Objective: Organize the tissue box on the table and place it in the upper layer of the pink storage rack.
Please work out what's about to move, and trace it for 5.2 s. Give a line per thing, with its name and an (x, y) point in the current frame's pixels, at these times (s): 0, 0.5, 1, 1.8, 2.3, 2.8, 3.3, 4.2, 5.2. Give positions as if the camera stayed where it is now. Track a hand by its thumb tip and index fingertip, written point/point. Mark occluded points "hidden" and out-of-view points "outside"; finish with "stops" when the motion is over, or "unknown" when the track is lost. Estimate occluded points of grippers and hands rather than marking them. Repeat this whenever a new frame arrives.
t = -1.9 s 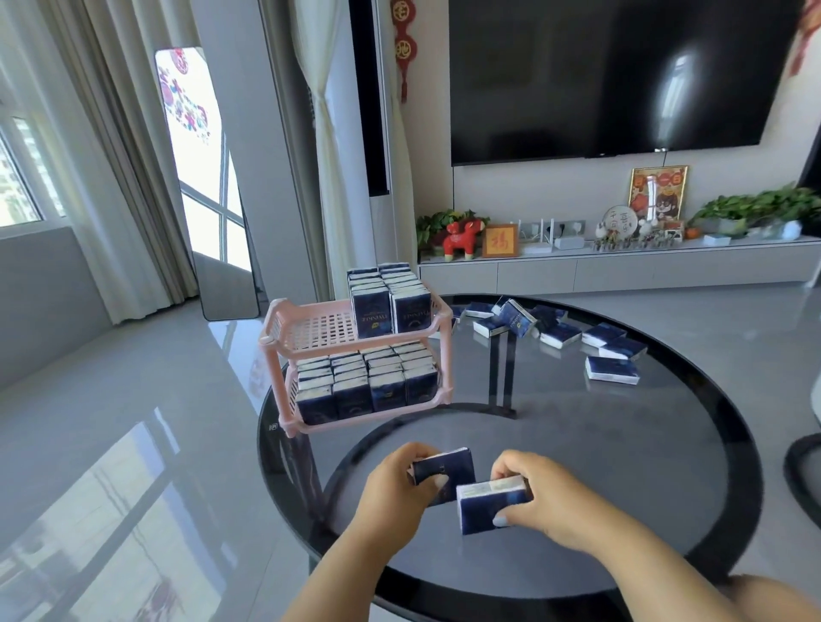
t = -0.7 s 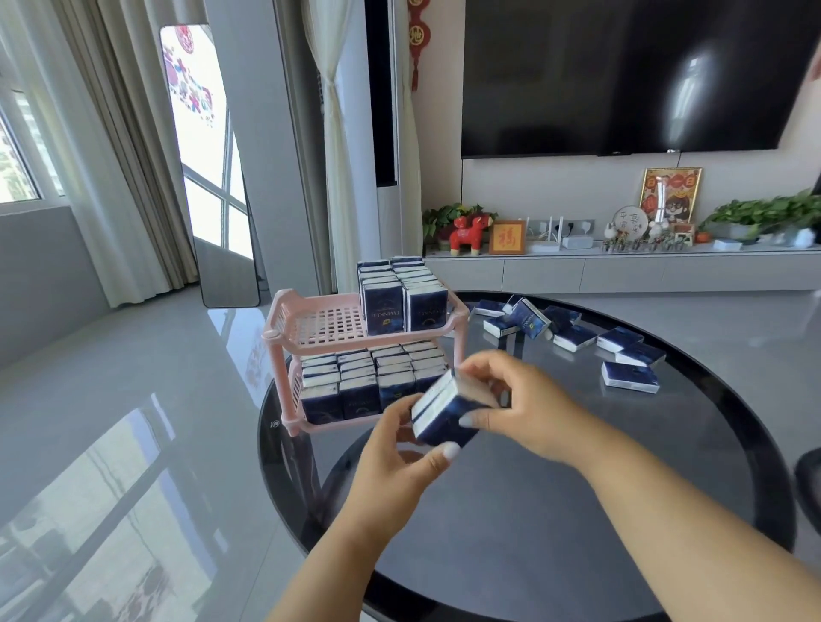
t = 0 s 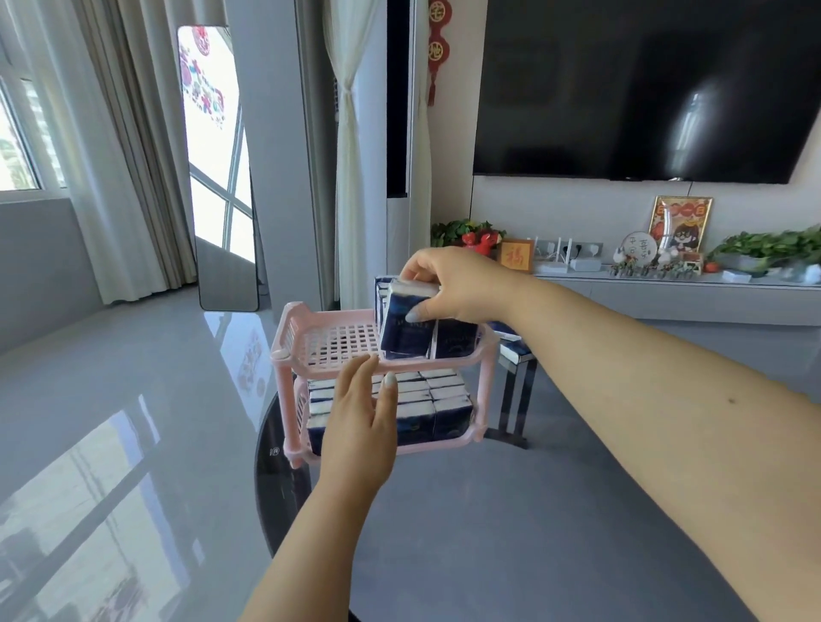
pair of blue tissue packs: (409, 321) (406, 331) (400, 338) (410, 333) stops
blue tissue pack: hidden hidden hidden hidden hidden hidden (596, 383) (614, 411) (614, 411)
left hand: (389, 377)/(379, 354) (391, 381)/(383, 357) (389, 382)/(380, 357) (485, 430)/(482, 418) (572, 472)/(555, 443) (565, 400)/(544, 387) (553, 384)/(534, 378) (528, 374)/(534, 383) (524, 366)/(516, 363)
right hand: (406, 317)/(399, 278) (398, 328)/(391, 290) (400, 328)/(394, 290) (504, 367)/(499, 342) (654, 412)/(663, 408) (630, 364)/(641, 356) (574, 395)/(568, 379) (460, 345)/(452, 338) (470, 333)/(467, 321)

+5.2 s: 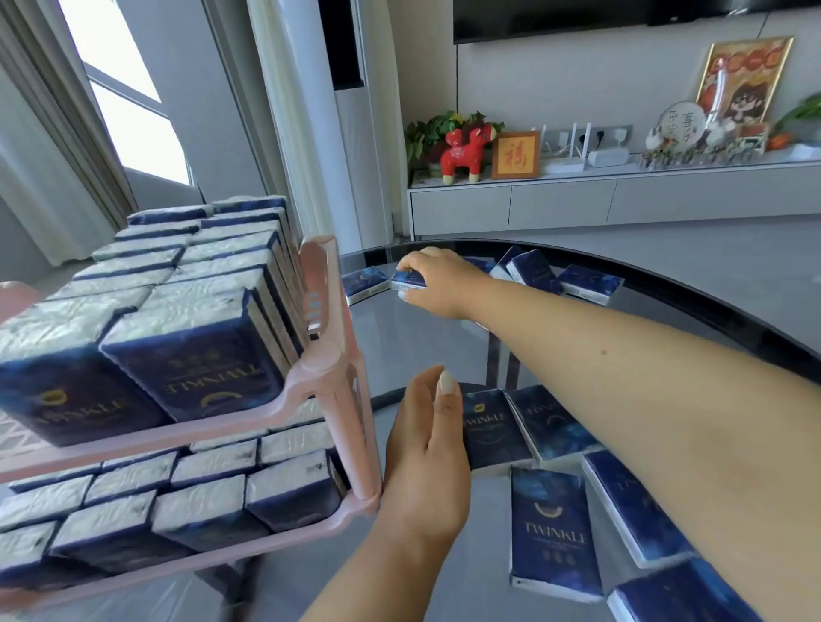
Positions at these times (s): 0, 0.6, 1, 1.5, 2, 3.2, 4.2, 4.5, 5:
blue tissue pack: (472, 270) (472, 270) (472, 270) (472, 270) (472, 270) (472, 270) (473, 300) (518, 377) (518, 377)
left hand: (447, 379)/(452, 356) (445, 372)/(441, 354) (443, 370)/(448, 364) (440, 370)/(450, 367) (439, 372)/(434, 361) (450, 380)/(432, 342) (457, 376)/(464, 379) (458, 376)/(448, 351) (500, 398)/(477, 358)
right hand: (400, 290)/(400, 269) (381, 297)/(387, 287) (356, 289)/(359, 265) (356, 296)/(360, 283) (362, 310)/(371, 304) (489, 287)/(485, 282) (485, 309)/(481, 289) (560, 282)/(560, 283) (496, 342)/(490, 332)

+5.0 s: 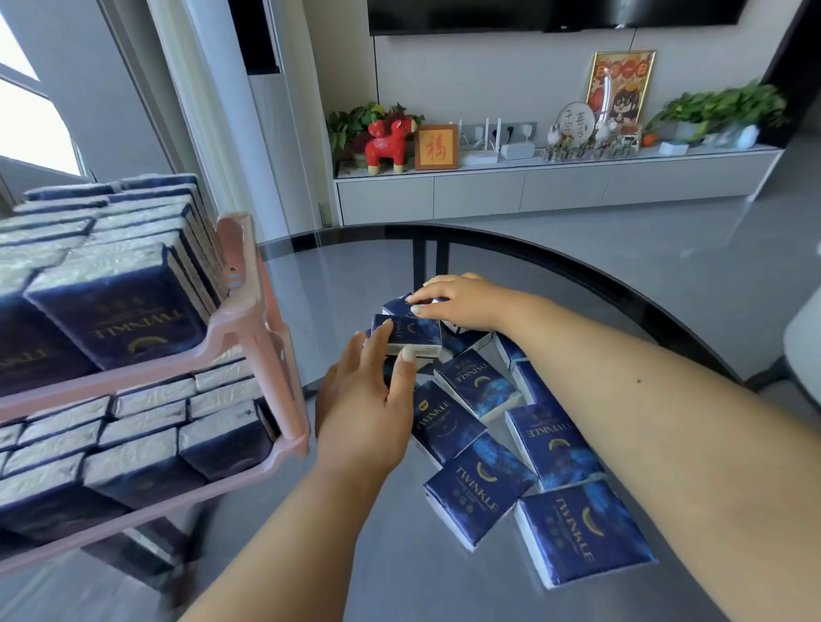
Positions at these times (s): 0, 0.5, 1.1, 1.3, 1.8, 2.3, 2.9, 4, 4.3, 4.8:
blue tissue pack: (478, 487) (478, 487) (478, 487) (478, 487) (478, 487) (478, 487) (446, 521) (294, 552) (286, 539) (275, 533)
blue tissue pack: (394, 368) (394, 368) (394, 368) (394, 368) (347, 570) (327, 573) (278, 616) (218, 619) (212, 600) (203, 609)
blue tissue pack: (408, 333) (412, 405) (380, 537) (380, 537) (380, 537) (380, 537) (380, 537) (344, 538) (323, 565) outside
left hand: (406, 345)/(390, 318) (415, 426)/(395, 386) (391, 602)/(373, 523) outside/(341, 549) outside/(316, 602) outside outside outside outside outside
right hand: (409, 307)/(406, 301) (416, 357)/(411, 344) (395, 462)/(381, 419) (477, 389)/(455, 346) (580, 419)/(555, 454) (507, 598)/(549, 592) outside (338, 541)/(427, 492) (328, 562)/(391, 522) outside

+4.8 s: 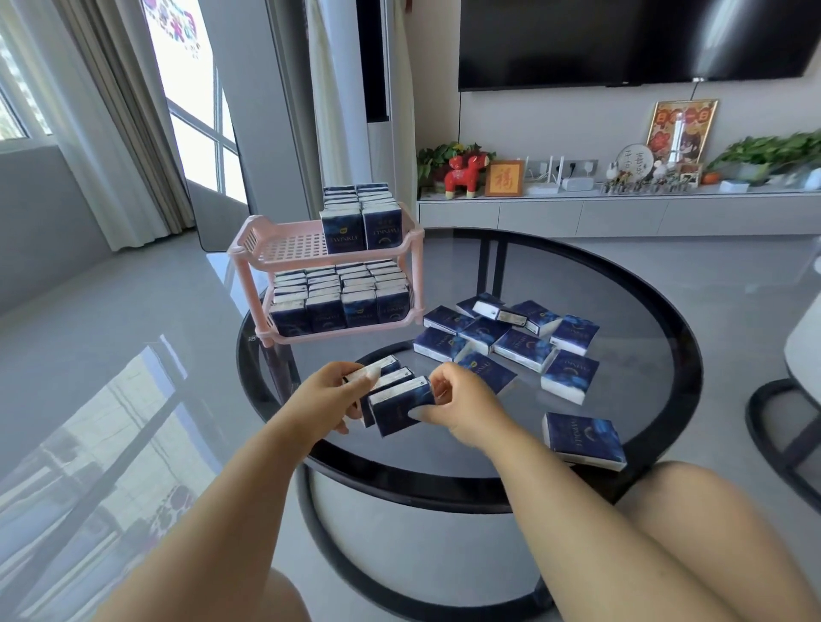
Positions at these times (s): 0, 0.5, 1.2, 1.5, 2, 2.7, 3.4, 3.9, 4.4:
blue tissue pack: (387, 387) (381, 368) (355, 346) (281, 240) (281, 182) (305, 197) stops
blue tissue pack: (375, 373) (368, 362) (351, 334) (278, 234) (280, 180) (307, 195) (305, 194) (306, 193) (306, 204)
blue tissue pack: (400, 405) (400, 379) (365, 367) (296, 261) (291, 209) (310, 222) stops
left hand: (380, 374)/(370, 375) (401, 400)/(373, 372) (374, 387)/(350, 348) (308, 288)/(286, 252) (292, 224)/(277, 194) (309, 241)/(310, 216) (308, 230)/(287, 189) (310, 222)/(289, 191) (303, 226)/(279, 183)
right hand: (408, 410)/(429, 391) (409, 358)/(399, 360) (392, 328)/(370, 333) (357, 249)/(354, 272) (352, 259)/(360, 257) (349, 260)/(360, 256) (349, 260)/(359, 255) (351, 263)/(361, 263) (351, 265)/(363, 271)

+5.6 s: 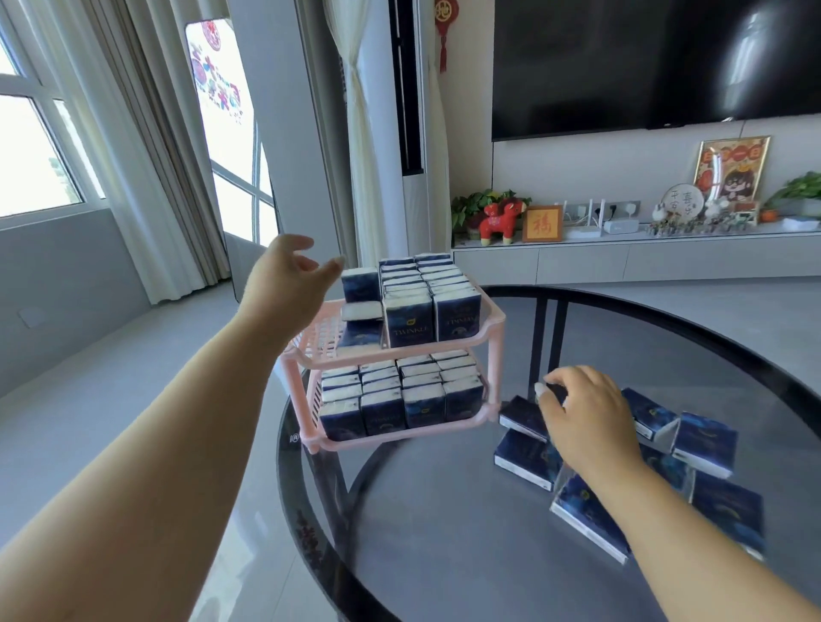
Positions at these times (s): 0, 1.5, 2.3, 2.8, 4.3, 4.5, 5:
blue tissue pack: (361, 337) (361, 337) (361, 337) (361, 337) (360, 295) (366, 308) hidden
blue tissue pack: (527, 458) (458, 500) (455, 513) (436, 419) (378, 287) (354, 234) hidden
blue tissue pack: hidden (481, 577) (468, 541) (452, 445) (392, 303) (365, 249) (359, 290)
left hand: (345, 253)/(311, 240) (461, 499)/(441, 455) (467, 572)/(457, 515) (416, 436)/(406, 399) (353, 289)/(342, 274) (346, 284)/(345, 279) (348, 274)/(346, 282)
right hand: (542, 386)/(549, 383) (479, 584)/(490, 514) (484, 551)/(501, 504) (461, 458)/(470, 412) (396, 315)/(397, 267) (370, 257)/(373, 218) (356, 287)/(361, 262)

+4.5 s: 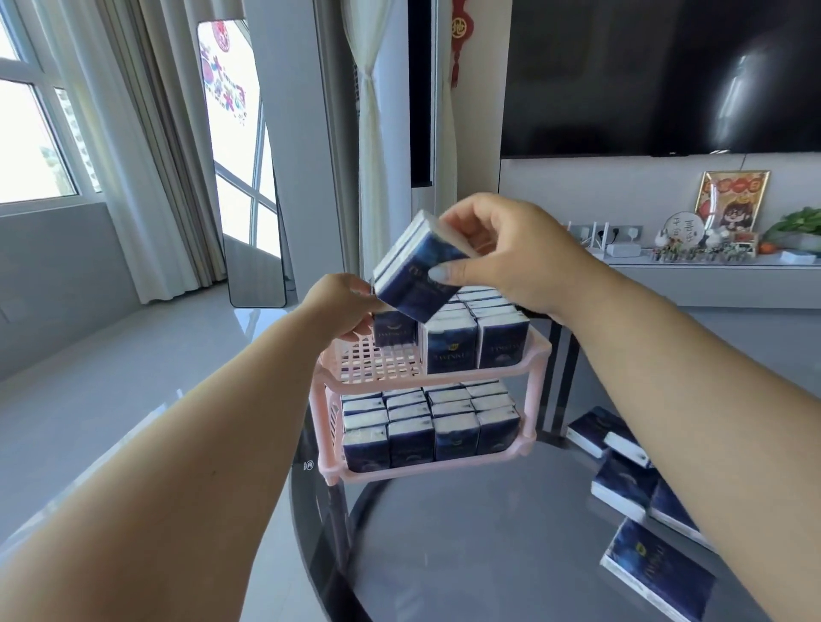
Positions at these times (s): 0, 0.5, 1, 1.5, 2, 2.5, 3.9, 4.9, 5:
blue tissue pack: (657, 571) (657, 571) (657, 571) (657, 571) (657, 571) (657, 571) (657, 571) (582, 603) (578, 600)
blue tissue pack: (425, 269) (397, 309) (399, 331) (399, 337) (398, 341) (399, 342) (408, 349) stops
blue tissue pack: hidden hidden hidden hidden hidden hidden (677, 479) (707, 486) (707, 486)
left hand: (377, 301)/(375, 296) (379, 290)/(373, 298) (375, 268)/(369, 296) (387, 288)/(383, 293) (382, 289)/(380, 288) (361, 269)/(371, 285) (596, 540)/(571, 509) outside/(557, 545) outside/(557, 561)
right hand: (428, 278)/(432, 234) (395, 307)/(399, 279) (388, 331)/(390, 292) (391, 338)/(396, 276) (388, 345)/(387, 282) (388, 345)/(386, 282) (693, 492)/(698, 484) outside/(775, 604) outside

